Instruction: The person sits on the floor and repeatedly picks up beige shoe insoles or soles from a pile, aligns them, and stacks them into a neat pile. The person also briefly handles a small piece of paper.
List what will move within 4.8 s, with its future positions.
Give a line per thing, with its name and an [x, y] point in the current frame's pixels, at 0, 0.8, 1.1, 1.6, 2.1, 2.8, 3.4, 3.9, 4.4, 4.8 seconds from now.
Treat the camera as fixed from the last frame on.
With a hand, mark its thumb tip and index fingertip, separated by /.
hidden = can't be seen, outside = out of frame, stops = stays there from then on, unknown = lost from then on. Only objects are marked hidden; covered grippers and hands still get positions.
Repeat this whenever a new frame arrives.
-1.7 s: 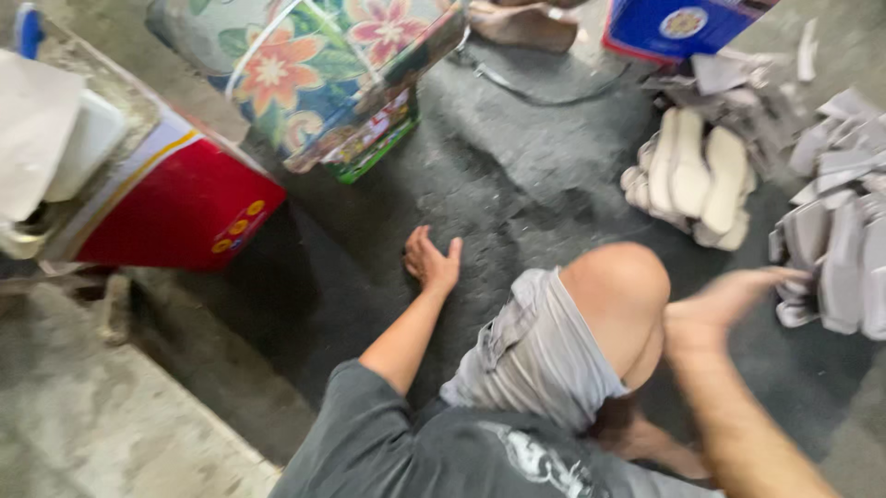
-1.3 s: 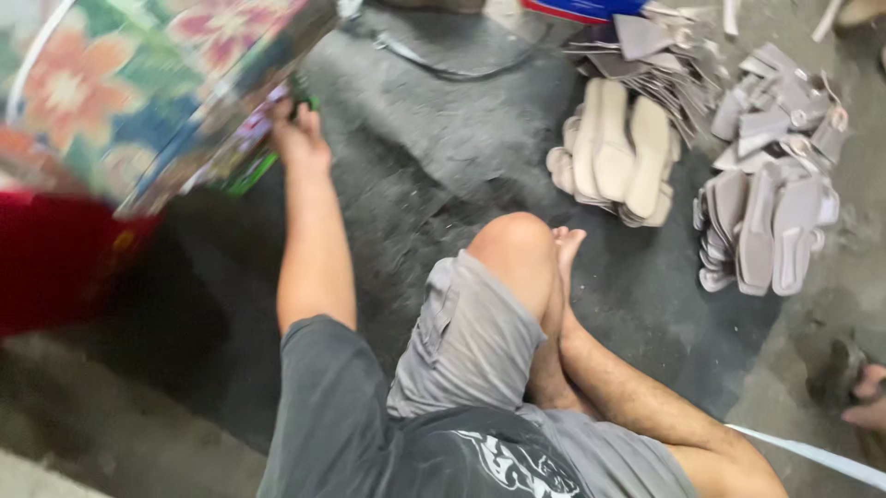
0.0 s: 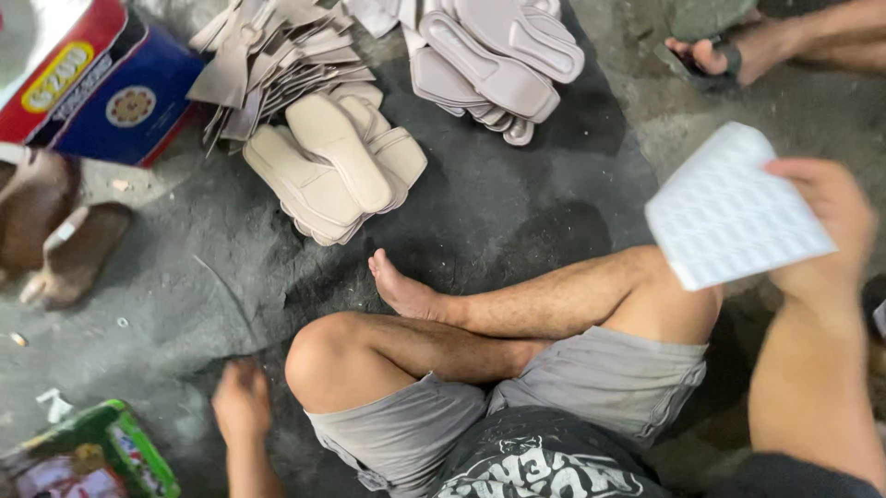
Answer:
white label sheet: [734, 208] [454, 260] stops
small stack of beige insoles: [512, 30] [512, 30] [502, 47] [513, 40] [487, 43] [422, 132] [506, 85] [780, 308] [768, 323] [768, 323]
left hand: [258, 371]/[252, 371] [354, 364]/[311, 355] [489, 192]/[481, 171] [477, 190]/[476, 182] [488, 194]/[452, 154] [426, 167]/[440, 164] [444, 164]/[464, 153] [473, 180]/[466, 172] [466, 190]/[462, 178] [463, 187]/[462, 170]
right hand: [764, 197]/[775, 176] [528, 216]/[507, 203] [520, 84]/[527, 52] [521, 64]/[531, 31] [513, 101]/[520, 84] [465, 195]/[477, 134] [500, 184]/[510, 112] [720, 316]/[778, 314] [686, 260]/[720, 260] [698, 201]/[747, 195]

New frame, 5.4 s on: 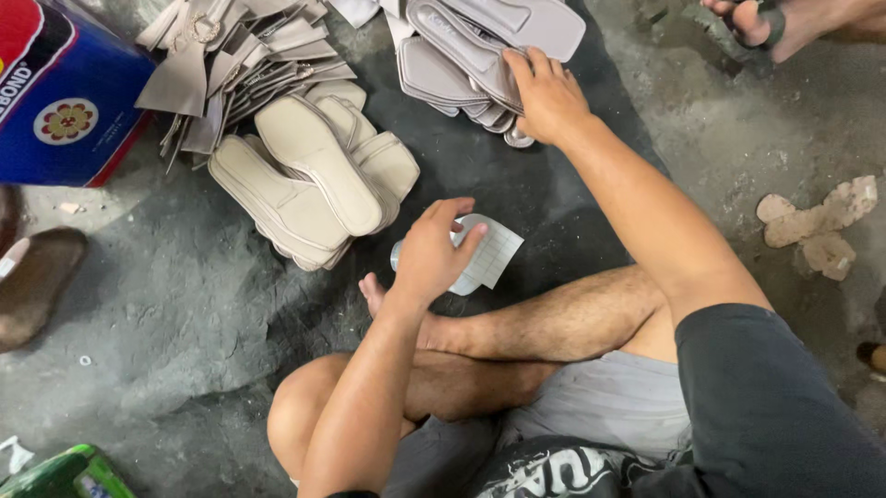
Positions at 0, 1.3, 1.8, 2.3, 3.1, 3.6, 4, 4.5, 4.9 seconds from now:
small stack of beige insoles: [828, 347] [828, 347] [828, 347] [828, 347] [828, 347] [828, 347] [786, 357] [801, 360] [798, 357]
small stack of beige insoles: [526, 19] [526, 5] [501, 229] [427, 199] [789, 104] [787, 285] [763, 313] [763, 313] [779, 302]
left hand: [482, 230]/[469, 203] [470, 226]/[455, 196] [471, 235]/[479, 184] [464, 227]/[463, 203] [485, 231]/[477, 177] [470, 222]/[456, 197] [465, 222]/[456, 202] [481, 230]/[468, 206] [484, 234]/[470, 207]
right hand: [517, 127]/[507, 52] [547, 20]/outside [561, 199]/[552, 171] [475, 286]/[476, 208] [665, 233]/[757, 161] [732, 288]/[783, 290] [735, 352]/[783, 356] [744, 341]/[790, 344] [710, 316]/[764, 309]

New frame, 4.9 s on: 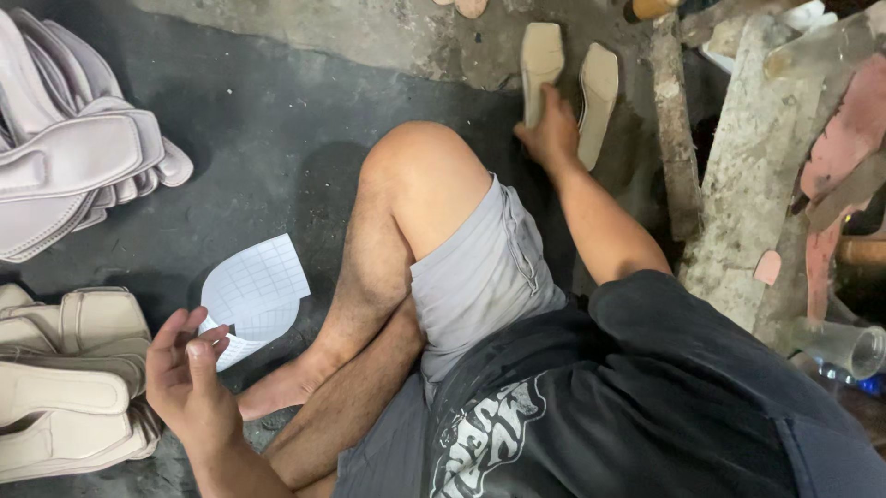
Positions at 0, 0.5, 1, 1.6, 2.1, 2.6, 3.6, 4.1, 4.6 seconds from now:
small stack of beige insoles: [541, 76] [548, 102] stops
small stack of beige insoles: hidden hidden [5, 197] [5, 189] [47, 421] [51, 359] [158, 358] [88, 340] [90, 343]
small stack of beige insoles: hidden hidden hidden outside outside outside [41, 489] outside outside
left hand: [200, 340]/[182, 316] [216, 333]/[186, 315] [202, 343]/[165, 329] [196, 337]/[159, 322] [106, 421]/[109, 334] [65, 405]/[100, 343] [140, 373]/[200, 351] [142, 345]/[160, 315] [137, 371]/[117, 338]
right hand: [519, 130]/[548, 83] [458, 83]/[472, 30] [156, 211]/[6, 145] [144, 198]/[13, 146] [176, 379]/[163, 399] [189, 374]/[115, 306] [209, 372]/[124, 353] [203, 373]/[125, 302] [184, 386]/[65, 306]

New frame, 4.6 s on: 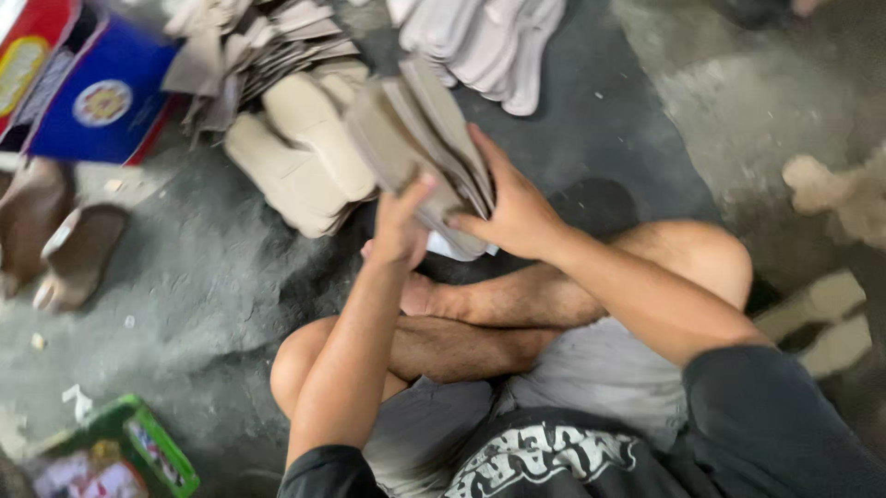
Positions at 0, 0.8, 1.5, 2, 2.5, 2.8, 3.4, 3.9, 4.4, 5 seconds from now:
small stack of beige insoles: [450, 138] [746, 164] stops
small stack of beige insoles: [404, 155] [456, 183] [531, 136] [687, 128] [700, 125] stops
small stack of beige insoles: hidden hidden hidden hidden [499, 18] [490, 12] [563, 27] [414, 107] [443, 146] [443, 152]
small stack of beige insoles: hidden hidden hidden hidden [473, 23] [466, 19] [543, 33] [405, 118] [387, 174] [381, 179]
left hand: [428, 179]/[423, 149] [436, 180]/[441, 159] [441, 189]/[457, 169] [439, 180]/[458, 168] [446, 177]/[466, 170] [442, 172]/[463, 164] [442, 169]/[462, 161] [440, 178]/[417, 140] [418, 180]/[428, 153] [419, 180]/[421, 151]
right hand: [450, 214]/[474, 107] [684, 184]/[739, 162] [521, 187]/[527, 115] [650, 111]/[704, 101] [475, 49]/[524, 46] [453, 49]/[525, 35] [537, 54]/[602, 5] [473, 182]/[484, 116] [472, 221]/[465, 140] [476, 214]/[475, 136]

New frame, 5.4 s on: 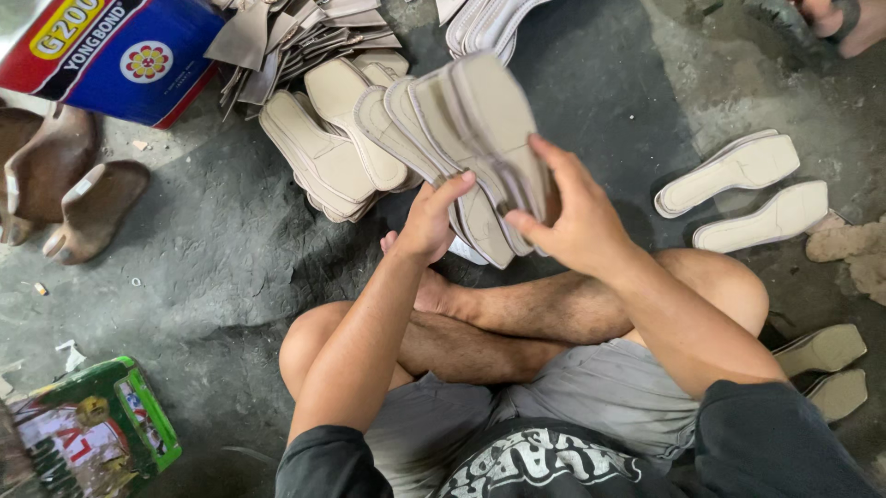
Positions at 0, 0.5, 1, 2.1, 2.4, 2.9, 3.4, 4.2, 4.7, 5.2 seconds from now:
small stack of beige insoles: [496, 145] [698, 153] [851, 291] [826, 303] stops
small stack of beige insoles: [432, 173] [466, 167] [479, 187] [564, 310] [537, 332] [773, 213] [788, 278] [798, 254] stops
small stack of beige insoles: [485, 25] [485, 25] [485, 25] [485, 25] [485, 25] [485, 25] [485, 25] [485, 25] [485, 25] [501, 59]
left hand: [465, 181]/[473, 162] [471, 189]/[509, 139] [494, 189]/[497, 172] [557, 248]/[572, 297] [535, 253]/[562, 316] [524, 218]/[545, 252] [533, 238]/[539, 245] [536, 238]/[543, 240] [540, 238]/[530, 213] [531, 222]/[518, 194]
right hand: [512, 220]/[538, 135] [683, 228]/[718, 115] [809, 290]/outside [600, 315]/[586, 266] [604, 349]/[596, 292] [722, 301]/[760, 237] [754, 271]/[813, 267] [743, 259]/[804, 253] [566, 87]/[575, 78] [477, 56]/[537, 17]

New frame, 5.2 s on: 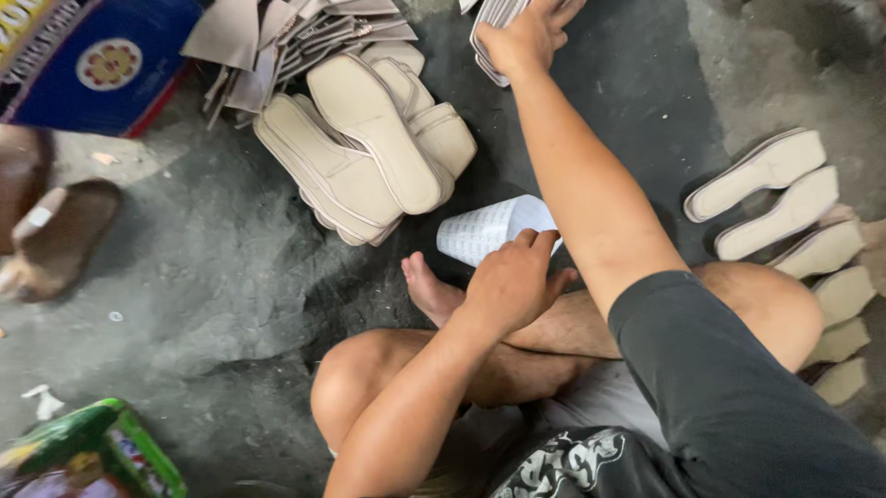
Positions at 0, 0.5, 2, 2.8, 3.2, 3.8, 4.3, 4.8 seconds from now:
small stack of beige insoles: [505, 30] [637, 64] [626, 350] [597, 348] outside outside [782, 424] [817, 148]
left hand: [571, 274]/[552, 236] [569, 274]/[549, 230] [435, 284]/[399, 218] [350, 291]/[362, 199] [482, 322]/[423, 184] [531, 253]/[455, 175] [522, 219]/[455, 155] [550, 248]/[508, 186]
right hand: [481, 32]/outside [561, 89]/[629, 17] [518, 353]/[513, 273] [542, 348]/[520, 271] [545, 347]/[541, 273] [534, 356]/[544, 261] [569, 281]/[577, 194] [691, 115]/[769, 97]

